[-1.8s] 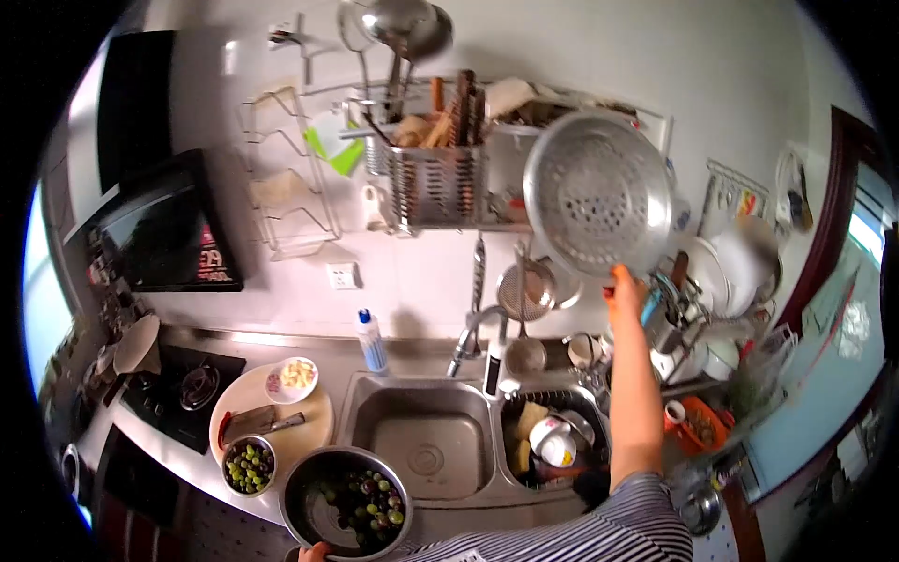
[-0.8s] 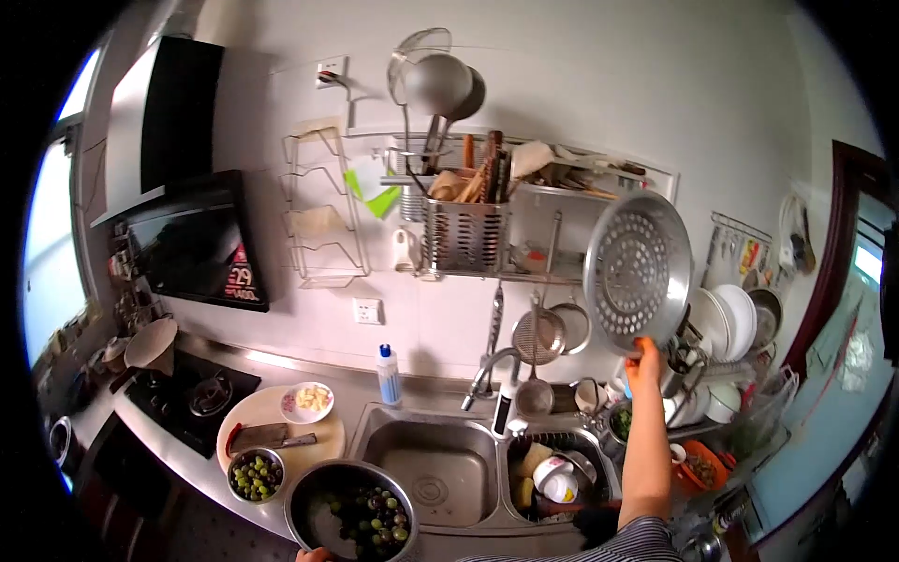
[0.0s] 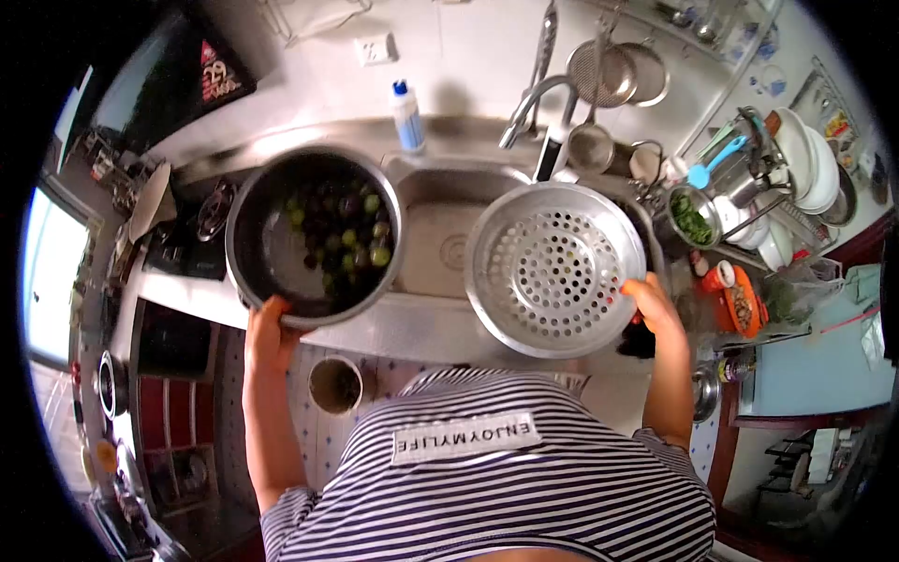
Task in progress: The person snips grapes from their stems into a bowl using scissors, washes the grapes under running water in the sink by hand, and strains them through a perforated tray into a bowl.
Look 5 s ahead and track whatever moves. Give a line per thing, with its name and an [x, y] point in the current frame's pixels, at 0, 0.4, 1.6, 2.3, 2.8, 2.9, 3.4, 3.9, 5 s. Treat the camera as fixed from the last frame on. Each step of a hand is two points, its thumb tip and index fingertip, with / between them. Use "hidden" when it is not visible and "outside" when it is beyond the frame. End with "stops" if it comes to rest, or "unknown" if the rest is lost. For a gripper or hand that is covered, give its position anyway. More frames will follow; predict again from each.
perforated metal tray: [555, 270] [477, 271] [438, 280] [438, 243] [447, 238] [444, 241] [460, 281] [454, 267] [433, 229]
large steel bowl: [315, 236] [364, 221] [390, 199] [388, 166] [378, 158] [369, 160] [423, 180] [613, 289] [622, 273]
left hand: [279, 299]/[284, 291] [314, 275]/[321, 269] [340, 254]/[321, 221] [336, 237]/[304, 197] [324, 232]/[298, 195] [324, 230]/[296, 196] [377, 235]/[381, 229] [593, 299]/[584, 298] [416, 353]/[430, 352]
right hand: [625, 285]/[625, 283] [530, 271]/[528, 275] [491, 275]/[495, 278] [499, 258]/[496, 268] [505, 262]/[500, 267] [504, 264]/[504, 271] [502, 279]/[497, 285] [505, 291]/[492, 294] [485, 249]/[483, 258]

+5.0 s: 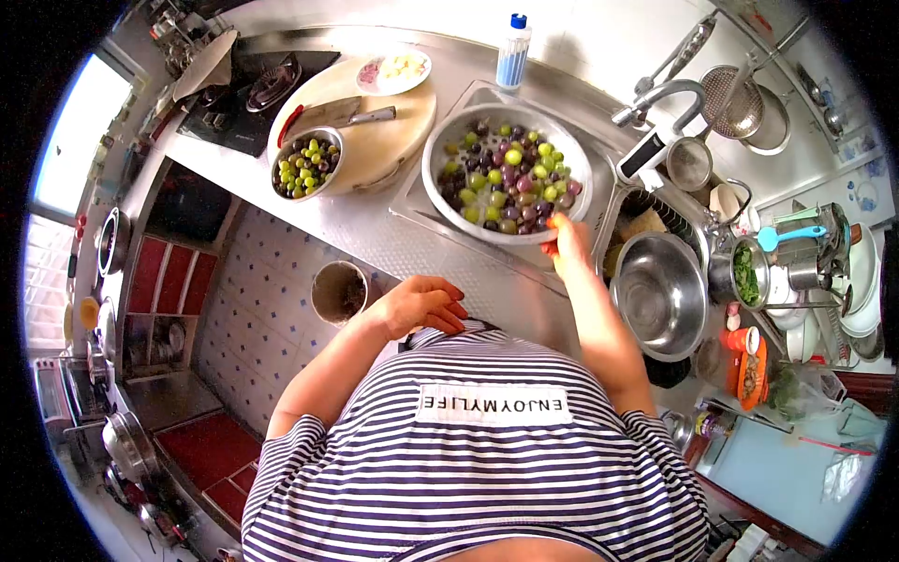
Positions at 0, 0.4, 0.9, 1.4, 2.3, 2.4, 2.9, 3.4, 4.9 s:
perforated metal tray: [507, 173] [506, 128] [511, 127] [470, 124] [433, 142] [429, 142] [421, 129] [427, 140] [477, 153]
small steel bowl: [308, 163] [308, 163] [308, 163] [308, 163] [308, 163] [308, 163] [308, 163] [308, 163] [448, 78]
left hand: [448, 296]/[463, 299] [383, 274]/[397, 279] [307, 229]/[320, 230] [418, 150]/[430, 154] [378, 187]/[378, 176] [376, 189]/[377, 179] [376, 168]/[383, 167] [374, 171]/[386, 168] [409, 108]/[403, 110]
right hand: [554, 214]/[547, 222] [561, 165]/[557, 173] [561, 166]/[557, 171] [535, 149]/[529, 161] [523, 209]/[526, 208] [528, 187]/[530, 194] [491, 96]/[492, 91] [505, 146]/[500, 151] [525, 174]/[520, 184]

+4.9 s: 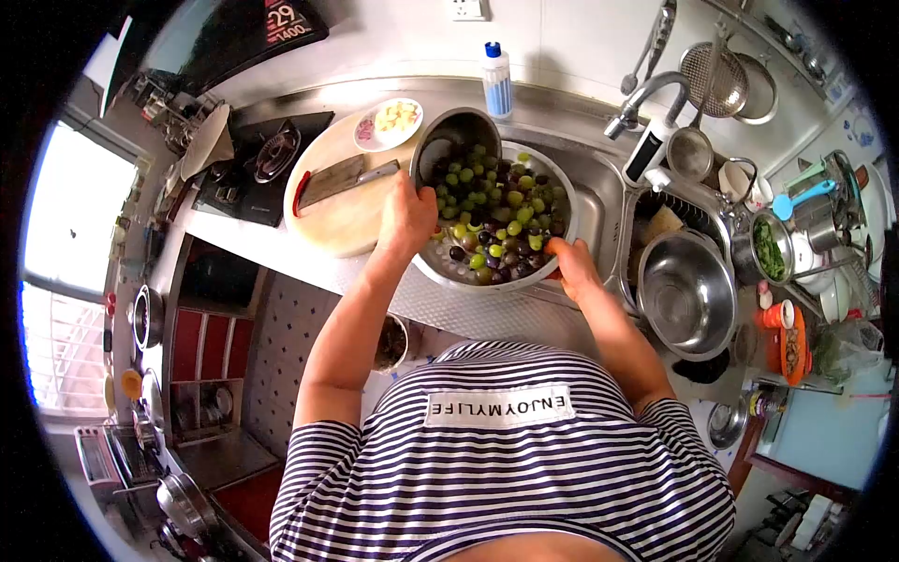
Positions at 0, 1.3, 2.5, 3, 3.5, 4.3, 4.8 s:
perforated metal tray: [499, 225] [510, 171] [511, 175] [495, 151] [464, 153] [462, 176] [464, 164]
small steel bowl: [455, 152] [376, 140] [362, 202] [339, 175] stops
left hand: [422, 190]/[416, 190] [349, 183]/[366, 180] [351, 226]/[364, 231] [442, 183]/[451, 191] [402, 195]/[403, 189] [403, 224]/[400, 208] [400, 207]/[412, 209]
right hand: [550, 240]/[546, 249] [569, 205]/[564, 208] [567, 209]/[560, 208] [563, 168]/[546, 179] [540, 238]/[541, 235] [548, 230]/[550, 226] [547, 213]/[552, 217]

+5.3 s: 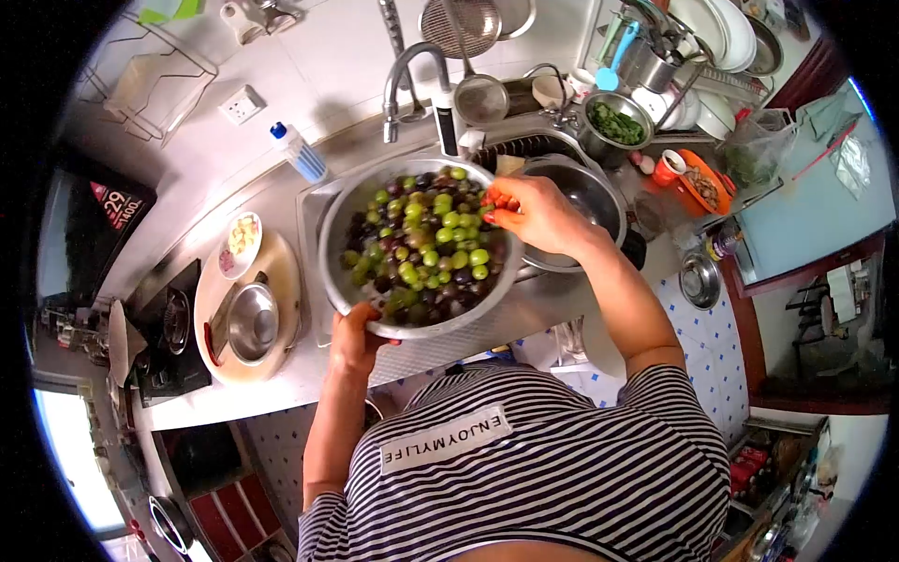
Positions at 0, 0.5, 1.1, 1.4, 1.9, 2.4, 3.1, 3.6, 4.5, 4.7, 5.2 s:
perforated metal tray: [420, 246] [557, 210] [554, 204] [520, 214] [293, 407] outside outside [156, 485] [135, 441] stops
left hand: [369, 301]/[379, 307] [520, 237]/[522, 243] [520, 244]/[521, 250] [479, 269]/[486, 267] [303, 487]/[301, 468] outside outside [170, 513]/[172, 509] [142, 459]/[147, 458] [141, 460]/[145, 457] [148, 464]/[150, 460]
right hand: [495, 215]/[498, 200] [628, 198]/[637, 199] [619, 207]/[629, 218] [604, 203]/[601, 207] [363, 330]/[362, 308] [250, 523]/[254, 518] [218, 542]/[222, 537] [149, 454]/[153, 452] [129, 411]/[135, 411] [129, 420]/[135, 420] [137, 431]/[138, 429]

